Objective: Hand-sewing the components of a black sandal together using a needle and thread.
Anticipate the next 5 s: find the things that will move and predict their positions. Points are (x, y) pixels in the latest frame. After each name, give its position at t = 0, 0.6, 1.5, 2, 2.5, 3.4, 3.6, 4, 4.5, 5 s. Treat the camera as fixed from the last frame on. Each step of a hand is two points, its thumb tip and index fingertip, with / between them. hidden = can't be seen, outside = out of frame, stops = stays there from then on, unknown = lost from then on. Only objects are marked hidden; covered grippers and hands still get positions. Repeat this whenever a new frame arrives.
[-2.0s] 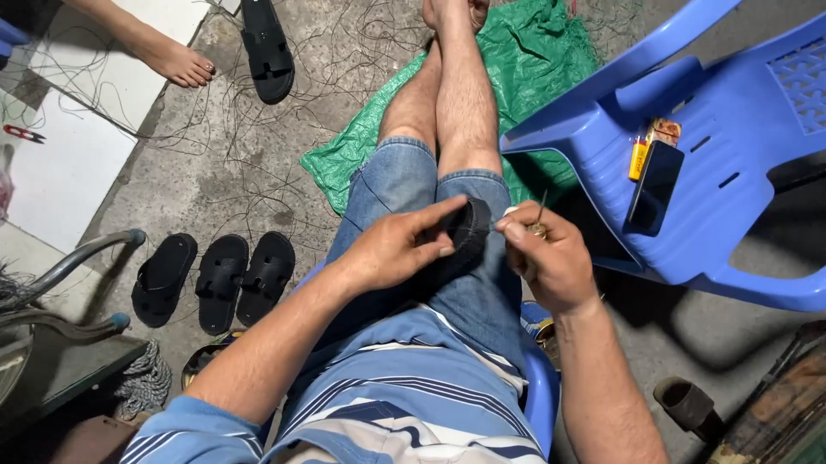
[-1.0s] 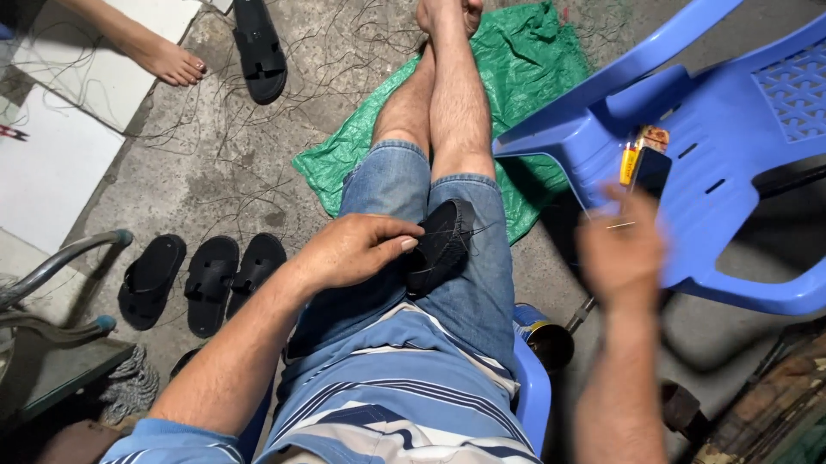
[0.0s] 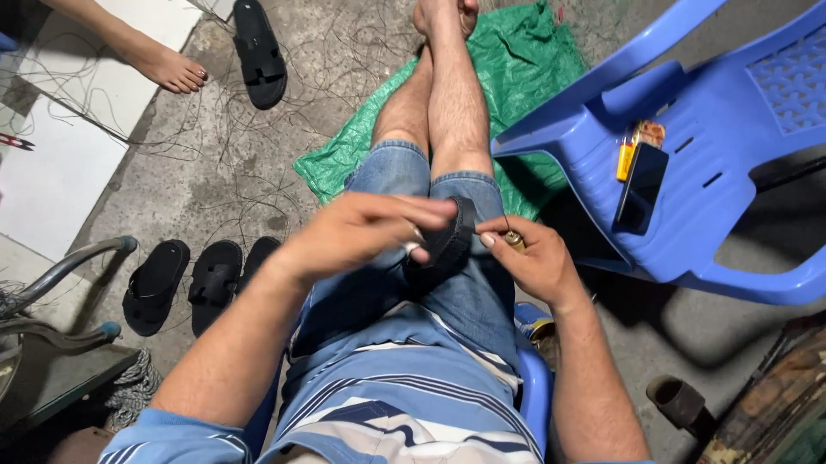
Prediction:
black sandal: (448, 240) (458, 229) (450, 244) (456, 230) (458, 224) (461, 217) (462, 215) (465, 218) (475, 224) (459, 229)
brass-collared sewing awl: (514, 237) (502, 238) (629, 217) (479, 253) (481, 247) (490, 234) (485, 229) (489, 249) (488, 248) (528, 255)
thin black sewing thread: (472, 231) (469, 239) (388, 206) hidden hidden hidden hidden hidden hidden (483, 247)
left hand: (414, 244)/(427, 226) (457, 254)/(454, 211) (257, 151)/(253, 163) (452, 260)/(455, 242) (465, 245)/(465, 241) (481, 237)/(481, 232) (475, 239)/(477, 234) (469, 252)/(476, 246) (461, 245)/(493, 229) (449, 248)/(464, 206)
right hand: (484, 237)/(477, 228) (478, 237)/(477, 233) (616, 232)/(611, 202) (489, 268)/(478, 252) (500, 262)/(484, 246) (506, 247)/(493, 231) (497, 244)/(489, 230) (493, 255)/(485, 238) (494, 270)/(482, 245) (494, 254)/(494, 245)

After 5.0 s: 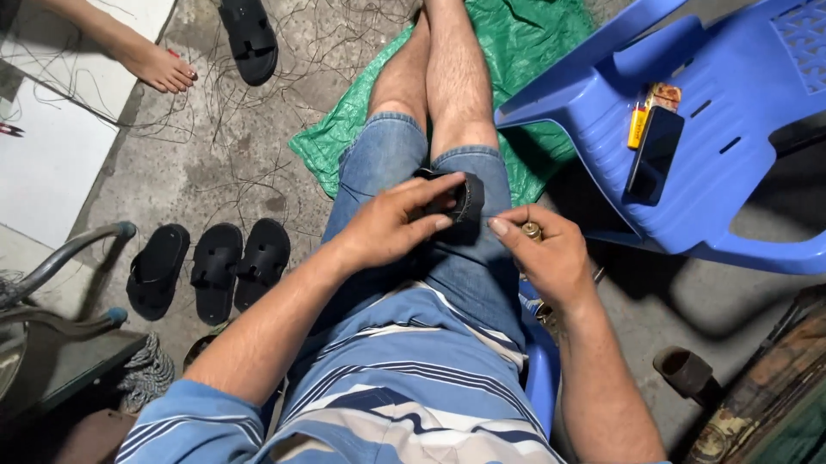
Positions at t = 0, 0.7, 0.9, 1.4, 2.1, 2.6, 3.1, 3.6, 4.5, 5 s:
black sandal: (457, 204) (443, 205) (446, 208) (446, 208) (452, 210) (440, 206) (448, 196) (451, 195) (468, 202) (455, 207)
brass-collared sewing awl: (530, 229) (736, 266) (678, 256) (525, 229) (520, 239) (493, 220) (477, 217) (484, 220) (479, 221) (516, 233)
thin black sewing thread: (483, 222) (497, 218) (495, 227) (481, 221) (475, 237) (379, 197) (359, 206) (359, 206) (351, 200) (479, 221)
left hand: (447, 224)/(462, 180) (419, 198)/(427, 192) (421, 218)/(429, 210) (390, 262)/(407, 274) (460, 243)/(472, 201) (295, 151)/(292, 124) (456, 219)/(456, 213) (469, 225)/(471, 218) (459, 220)/(473, 192) (446, 212)/(477, 194)
right hand: (494, 229)/(495, 220) (704, 247)/(699, 240) outside/(825, 273) (491, 222)/(489, 214) (487, 242)/(483, 242) (511, 242)/(493, 218) (496, 231)/(475, 214) (501, 238)/(483, 218) (487, 235)/(479, 218) (493, 233)/(492, 207)

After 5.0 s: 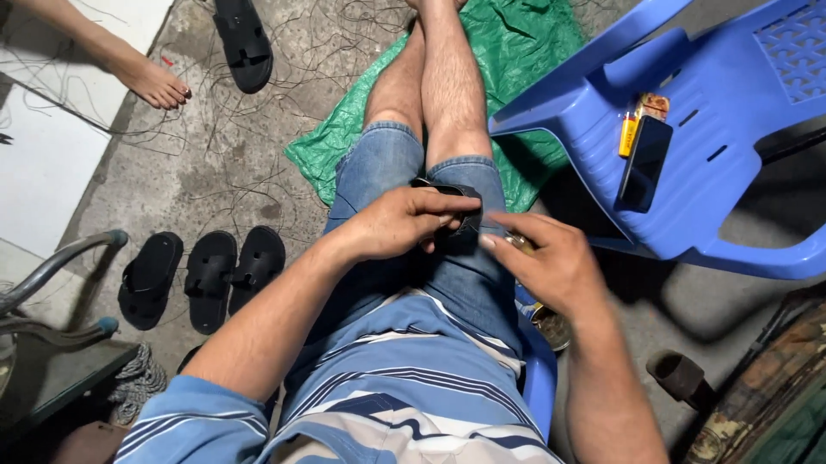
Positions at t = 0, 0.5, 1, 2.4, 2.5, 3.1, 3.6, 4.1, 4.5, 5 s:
black sandal: (454, 217) (447, 211) (435, 214) (435, 214) (435, 214) (435, 214) (443, 202) (445, 214) (453, 234) (453, 229)
brass-collared sewing awl: (514, 241) (493, 237) hidden (523, 238) (559, 205) (484, 229) (476, 220) (476, 247) (481, 255) (486, 264)
thin black sewing thread: (478, 229) (447, 233) (434, 219) (475, 245) (386, 192) (415, 216) (353, 218) (353, 218) (441, 267) (358, 234)
left hand: (445, 220)/(475, 202) (433, 247)/(441, 190) (359, 204)/(370, 192) (454, 250)/(461, 242) (332, 186)/(342, 187) (396, 225)/(398, 207) (462, 229)/(462, 223) (461, 256)/(465, 249) (431, 275)/(429, 271) (457, 263)/(487, 237)
right hand: (491, 241)/(490, 216) (466, 234)/(455, 226) (685, 215)/(689, 214) (499, 236)/(492, 227) (571, 198)/(550, 183) (492, 240)/(477, 222) (494, 236)/(477, 219) (485, 267)/(474, 250) (490, 265)/(479, 253) (487, 278)/(476, 254)

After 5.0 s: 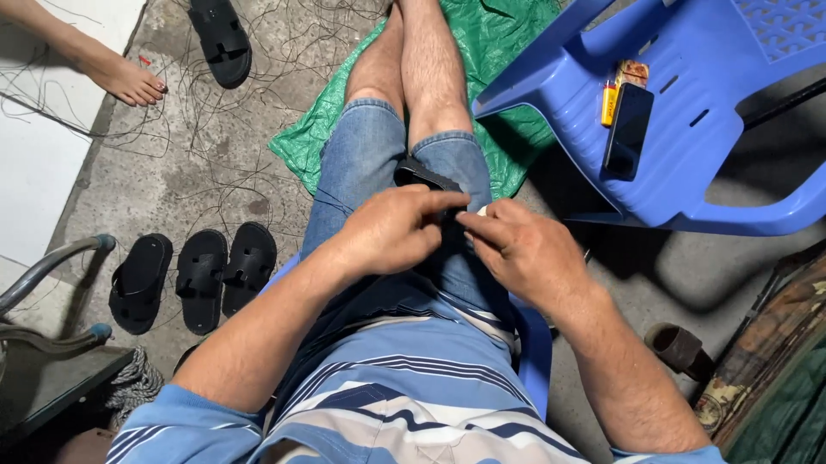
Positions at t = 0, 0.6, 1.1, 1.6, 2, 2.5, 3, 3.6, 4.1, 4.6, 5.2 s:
black sandal: (434, 193) (429, 197) (422, 192) (421, 201) (425, 200) (428, 202) (418, 203) (420, 193) (425, 192) (422, 190) (434, 197)
brass-collared sewing awl: (469, 227) (498, 224) (458, 230) (480, 225) (495, 222) (498, 225) (510, 206) (451, 215) (465, 217) (459, 215) (507, 228)
thin black sewing thread: (338, 204) (458, 225) (430, 229) (458, 221) (452, 219) (457, 225) (356, 189) hidden hidden (430, 215) (473, 220)
left hand: (440, 228)/(469, 200) (432, 227)/(449, 177) (425, 235)/(428, 175) (401, 229)/(412, 222) (368, 266)/(385, 283) (431, 216)/(436, 203) (206, 137)/(180, 125) (435, 227)/(434, 218) (456, 226)/(456, 220) (413, 219)/(420, 220) (452, 216)/(474, 201)
right hand: (471, 240)/(458, 217) (465, 227)/(461, 222) (435, 231)/(424, 216) (759, 155)/(744, 149) (463, 222)/(459, 216) (469, 230)/(464, 225) (513, 217)/(499, 189) (480, 229)/(455, 215) (483, 227)/(470, 215) (475, 230)/(459, 211) (520, 254)/(488, 222)

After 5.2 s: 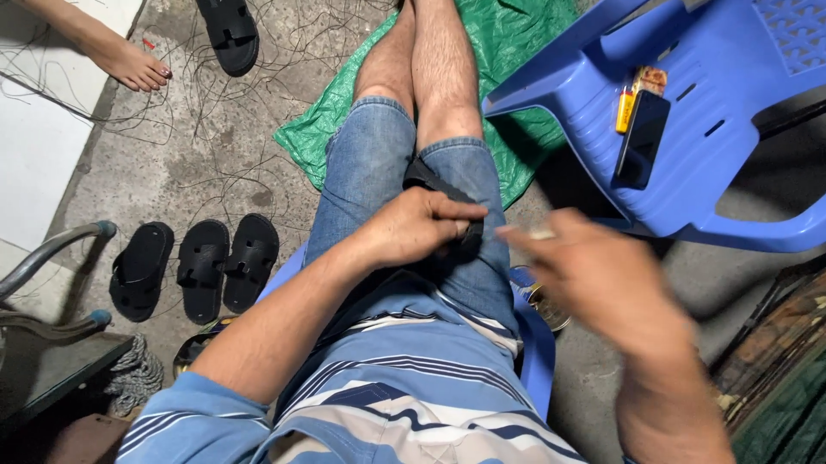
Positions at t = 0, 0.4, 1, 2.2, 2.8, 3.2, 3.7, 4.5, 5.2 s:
black sandal: (447, 206) (435, 201) (442, 202) (435, 208) (435, 208) (437, 209) (430, 208) (436, 201) (440, 208)
brass-collared sewing awl: (519, 242) (502, 235) (519, 233) hidden (512, 234) (509, 233) (554, 203) (471, 227) (482, 224)
thin black sewing thread: (485, 232) (459, 228) (470, 230) (436, 224) (469, 230) (467, 234) (362, 201) (397, 220) (433, 239)
left hand: (464, 227)/(487, 212) (443, 241)/(463, 199) (462, 229)/(464, 218) (398, 229)/(408, 211) (415, 248)/(437, 248) (439, 227)/(450, 216) (149, 130)/(141, 124) (460, 237)/(464, 230) (413, 249)/(411, 246)
right hand: (532, 269)/(500, 235) (468, 237)/(465, 229) (476, 246)/(481, 211) (499, 231)/(506, 206) (476, 233)/(472, 225) (473, 239)/(473, 240) (558, 218)/(541, 184) (497, 246)/(475, 229) (491, 232)/(478, 222)

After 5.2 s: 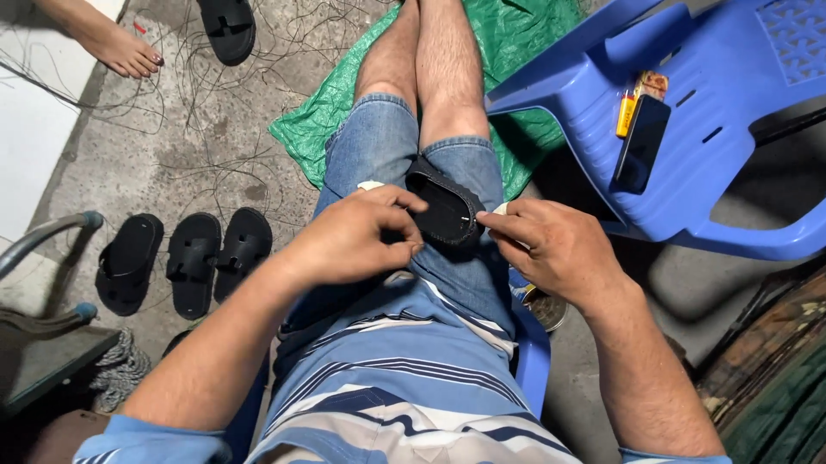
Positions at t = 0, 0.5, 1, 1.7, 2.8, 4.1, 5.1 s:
black sandal: (444, 208) (441, 196) (445, 203) (428, 221) (424, 211) (435, 215) (467, 233)
brass-collared sewing awl: (485, 224) (482, 233) (527, 222) (477, 245) (508, 218) (528, 228) (525, 237)
thin black sewing thread: (436, 238) (349, 205) (476, 222) hidden (448, 220) (479, 224) hidden
left hand: (416, 249)/(414, 246) (454, 232)/(482, 207) (442, 228)/(465, 195) (422, 256)/(431, 190) (406, 249)/(418, 242) (449, 242)/(446, 216) (498, 265)/(459, 209)
right hand: (494, 233)/(482, 222) (491, 247)/(477, 224) (490, 226)/(488, 215) (462, 250)/(448, 230) (482, 224)/(481, 214) (490, 227)/(488, 228) (498, 236)/(495, 234)

